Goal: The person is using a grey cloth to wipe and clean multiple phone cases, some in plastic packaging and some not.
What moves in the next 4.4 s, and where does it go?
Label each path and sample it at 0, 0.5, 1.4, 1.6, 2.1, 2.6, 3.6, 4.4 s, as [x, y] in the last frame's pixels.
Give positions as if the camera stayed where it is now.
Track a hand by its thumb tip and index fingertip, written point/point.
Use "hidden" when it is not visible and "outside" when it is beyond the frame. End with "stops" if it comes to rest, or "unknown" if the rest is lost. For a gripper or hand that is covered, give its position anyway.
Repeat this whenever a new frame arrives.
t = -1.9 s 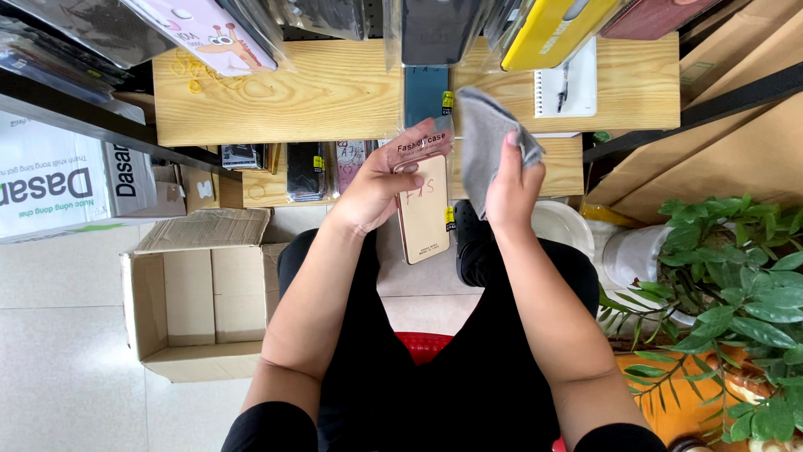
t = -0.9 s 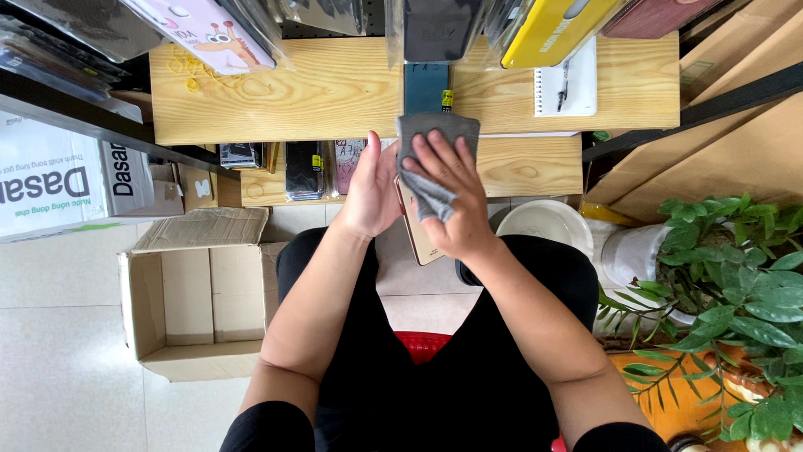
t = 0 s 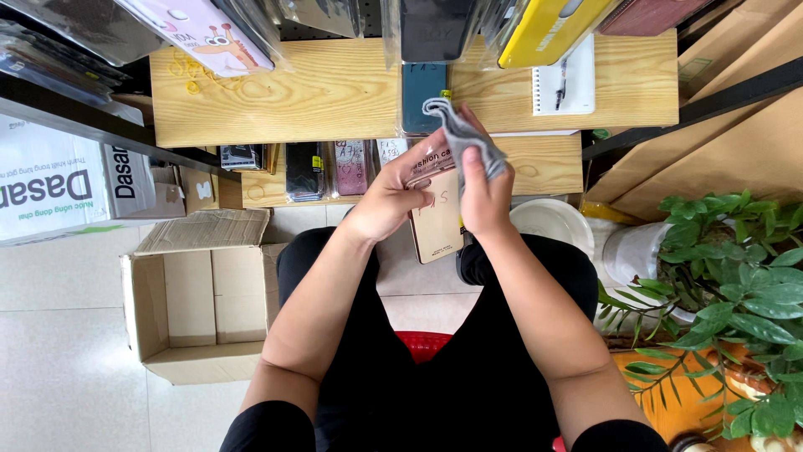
beige phone case in clear plastic sleeve: [434, 206] [416, 241] [431, 204] [423, 196] [432, 198] [425, 196] [418, 214] [437, 205]
grey cleaning cloth: [464, 141] [423, 173] [486, 143] [493, 138] [447, 139] [445, 153] [437, 154] [471, 149]
left hand: [432, 200]/[443, 128] [428, 195]/[443, 140] [430, 187]/[439, 126] [422, 170]/[415, 124] [419, 176]/[417, 128] [419, 155]/[421, 127] [429, 169]/[443, 140] [434, 199]/[466, 148]
right hand: [469, 147]/[460, 116] [403, 229]/[386, 180] [501, 114]/[494, 122] [497, 157]/[459, 102] [453, 166]/[441, 124] [453, 184]/[442, 136] [428, 192]/[416, 154] [482, 127]/[457, 136]

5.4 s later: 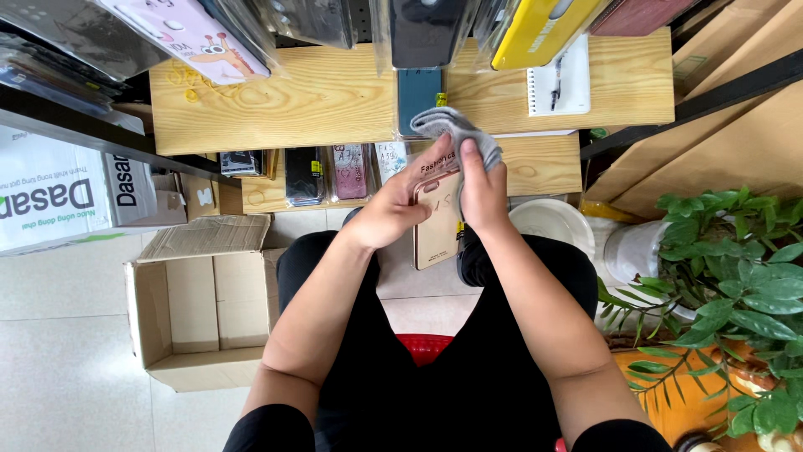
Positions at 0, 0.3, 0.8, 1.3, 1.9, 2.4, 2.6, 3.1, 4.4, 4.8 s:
beige phone case in clear plastic sleeve: [438, 211] [432, 204] [415, 239] [439, 218] [406, 177] [400, 155] [394, 152] [400, 130] [384, 146] [403, 189]
grey cleaning cloth: [459, 138] [491, 133] [429, 166] [457, 143] [462, 166] [450, 157] [480, 144] [402, 184] [395, 203] [425, 166]
left hand: [425, 208]/[443, 139] [420, 202]/[437, 127] [425, 204]/[453, 178] [426, 214]/[453, 146] [402, 156]/[362, 96] [380, 135]/[406, 133] [365, 131]/[398, 120] [348, 139]/[416, 121] [351, 155]/[403, 127] [391, 157]/[440, 154]
right hand: [467, 134]/[448, 131] [501, 109]/[505, 115] [409, 196]/[393, 154] [474, 133]/[450, 140] [465, 132]/[453, 136] [483, 133]/[452, 120] [530, 144]/[503, 109] [370, 235]/[366, 188] [366, 254]/[359, 206] [408, 201]/[401, 151]

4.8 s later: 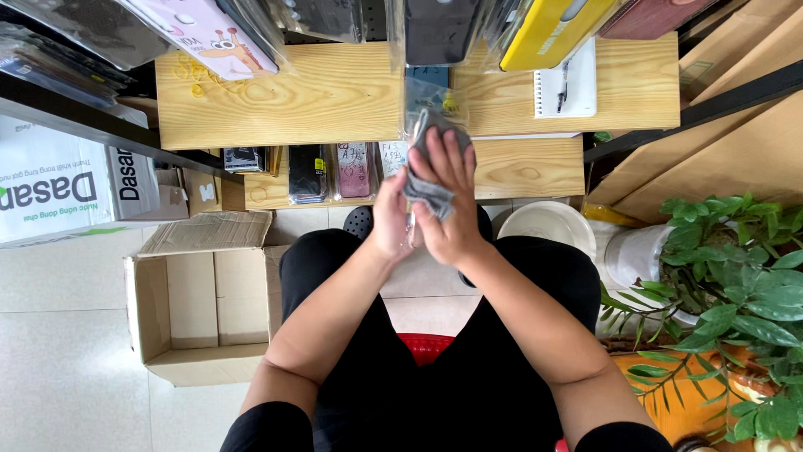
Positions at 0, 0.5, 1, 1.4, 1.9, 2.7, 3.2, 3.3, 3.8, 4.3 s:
beige phone case in clear plastic sleeve: [414, 188] [441, 174] [387, 147] [435, 176] [401, 146] [427, 215] [437, 169] [419, 159] [414, 145] [439, 211]
grey cleaning cloth: [435, 166] [497, 138] [427, 201] [481, 145] [401, 218] [451, 156] [502, 147] [498, 152] [407, 200] [458, 151]
left hand: [402, 156]/[452, 154] [437, 189]/[437, 112] [368, 162]/[383, 122] [416, 189]/[432, 155] [375, 148]/[371, 94] [409, 162]/[450, 147] [416, 168]/[425, 110] [397, 149]/[399, 95] [331, 129]/[386, 95] [436, 179]/[450, 134]
right hand: [417, 201]/[412, 151] [529, 142]/[526, 136] [426, 221]/[424, 172] [487, 166]/[487, 114] [391, 275]/[378, 220] [431, 191]/[428, 143] [522, 134]/[508, 115] [507, 166]/[497, 120] [390, 240]/[375, 195] [455, 175]/[453, 125]

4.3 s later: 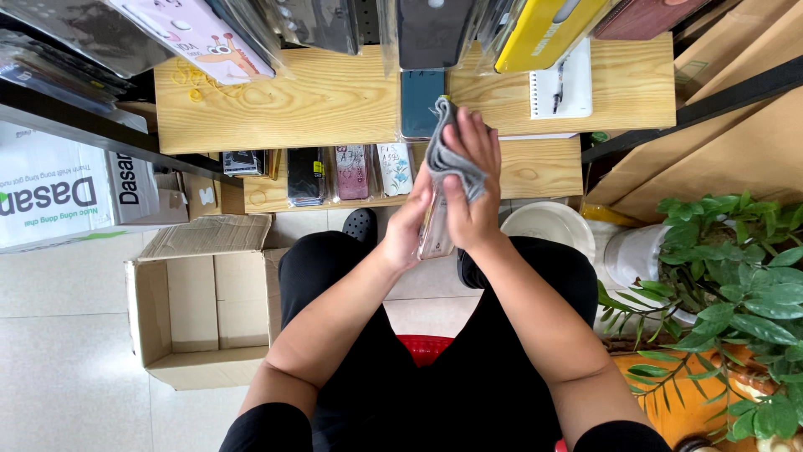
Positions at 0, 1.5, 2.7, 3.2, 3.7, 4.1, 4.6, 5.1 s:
beige phone case in clear plastic sleeve: [434, 213] [409, 232] [415, 234] [429, 207] [429, 198] [414, 214] [448, 205] [429, 201]
grey cleaning cloth: [452, 153] [431, 168] [432, 169] [454, 147] [489, 143] [432, 161] [466, 149] [465, 153]
left hand: [431, 181]/[444, 137] [423, 194]/[444, 168] [429, 196]/[443, 136] [429, 199]/[444, 139] [425, 200]/[435, 126] [420, 196]/[438, 136] [443, 222]/[466, 157] [419, 197]/[437, 125]
right hand: [449, 178]/[447, 128] [417, 213]/[405, 170] [425, 215]/[410, 162] [455, 162]/[448, 123] [509, 130]/[486, 128] [429, 198]/[421, 151] [480, 147]/[470, 112] [464, 186]/[457, 139]

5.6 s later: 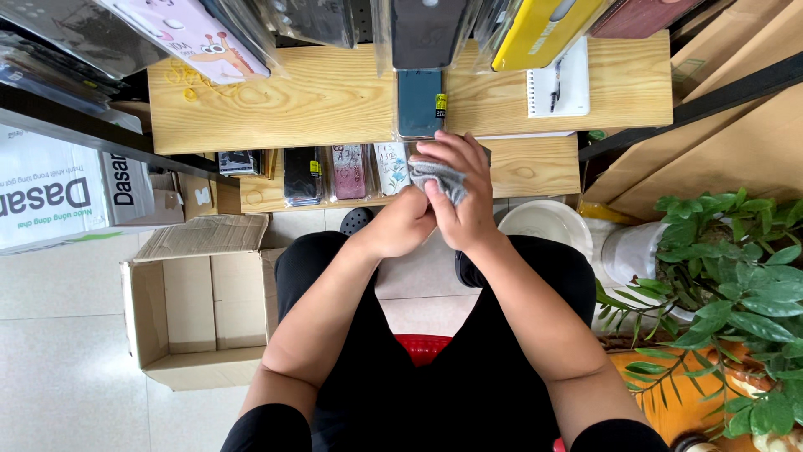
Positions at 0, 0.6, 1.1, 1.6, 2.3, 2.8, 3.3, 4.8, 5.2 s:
beige phone case in clear plastic sleeve: [437, 202] [448, 205] [422, 199] [423, 202] [411, 182] [398, 169] [389, 152] [408, 158] [419, 156]
grey cleaning cloth: [438, 173] [459, 160] [489, 139] [451, 143] [466, 175] [453, 172] [496, 146] stops
left hand: [434, 210]/[454, 188] [426, 218]/[464, 168] [413, 194]/[436, 135] [418, 200]/[430, 128] [402, 178]/[398, 107] [392, 142]/[402, 143] [359, 121]/[402, 108] [388, 139]/[401, 138] [393, 152]/[410, 137]
right hand: [428, 178]/[412, 155] [476, 136]/[460, 175] [510, 126]/[490, 125] [447, 165]/[445, 125] [474, 130]/[476, 148] [488, 131]/[465, 136] [556, 116]/[525, 106] [532, 104]/[528, 125] [535, 100]/[528, 121]

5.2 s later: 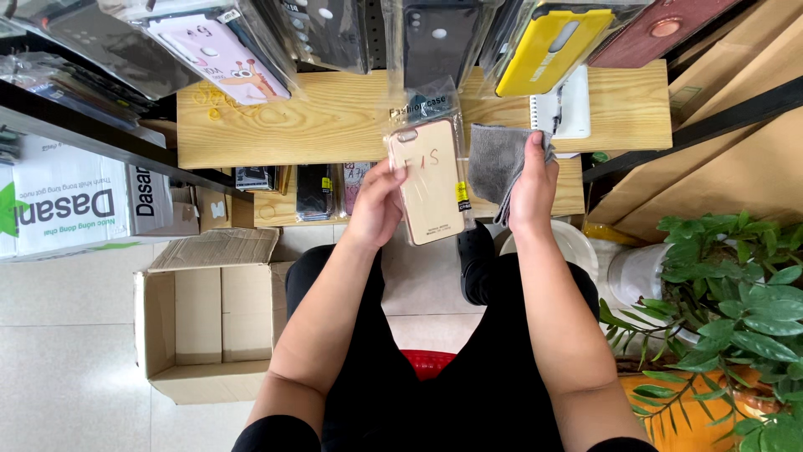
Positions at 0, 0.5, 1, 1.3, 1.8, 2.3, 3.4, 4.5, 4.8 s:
beige phone case in clear plastic sleeve: [428, 173] [443, 174] [430, 179] [412, 186] [380, 143] [390, 156] [439, 192] [427, 122] [430, 120]
grey cleaning cloth: [499, 167] [501, 168] [508, 146] [441, 160] [396, 212] [495, 173] [528, 155] [509, 151] [504, 151]
left hand: [404, 169]/[420, 156] [423, 186]/[428, 182] [411, 158]/[420, 146] [398, 171]/[426, 160] [347, 135]/[383, 126] [398, 160]/[379, 113] [426, 194]/[436, 177] [408, 165]/[427, 119] [424, 158]/[424, 118]
right hand: [538, 123]/[532, 142] [534, 126]/[529, 146] [492, 135]/[475, 130] [407, 205]/[408, 159] [385, 267]/[368, 240] [523, 130]/[529, 151] [569, 112]/[570, 132] [555, 122]/[556, 120] [548, 121]/[549, 123]

